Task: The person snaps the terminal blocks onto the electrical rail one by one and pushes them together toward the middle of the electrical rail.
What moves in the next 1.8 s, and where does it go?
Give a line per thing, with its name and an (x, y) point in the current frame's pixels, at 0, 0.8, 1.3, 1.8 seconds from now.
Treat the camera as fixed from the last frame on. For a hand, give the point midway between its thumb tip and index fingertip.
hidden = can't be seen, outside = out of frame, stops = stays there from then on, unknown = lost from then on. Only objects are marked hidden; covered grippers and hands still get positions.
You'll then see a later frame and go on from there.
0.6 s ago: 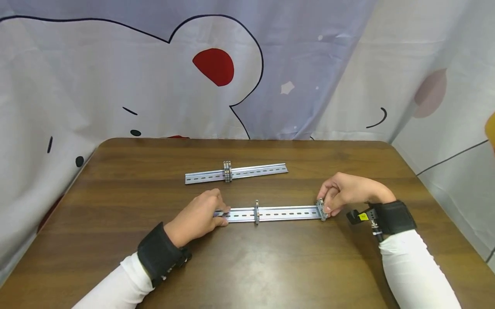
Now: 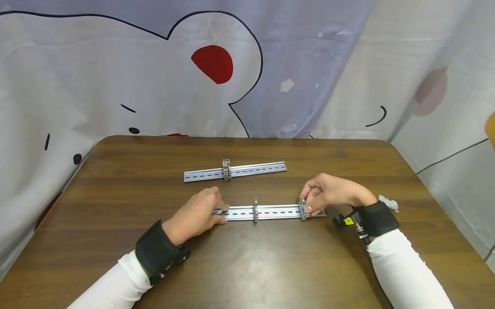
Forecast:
gray terminal block: (302, 209) (269, 210) (259, 209) (258, 210)
right hand: (300, 206) (267, 205) (257, 205) unknown

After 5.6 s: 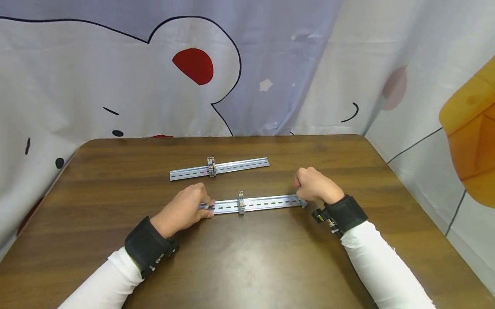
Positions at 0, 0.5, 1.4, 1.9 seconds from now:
gray terminal block: (302, 200) (298, 198) (261, 202) (245, 202)
right hand: (301, 189) (292, 194) (260, 197) (243, 197)

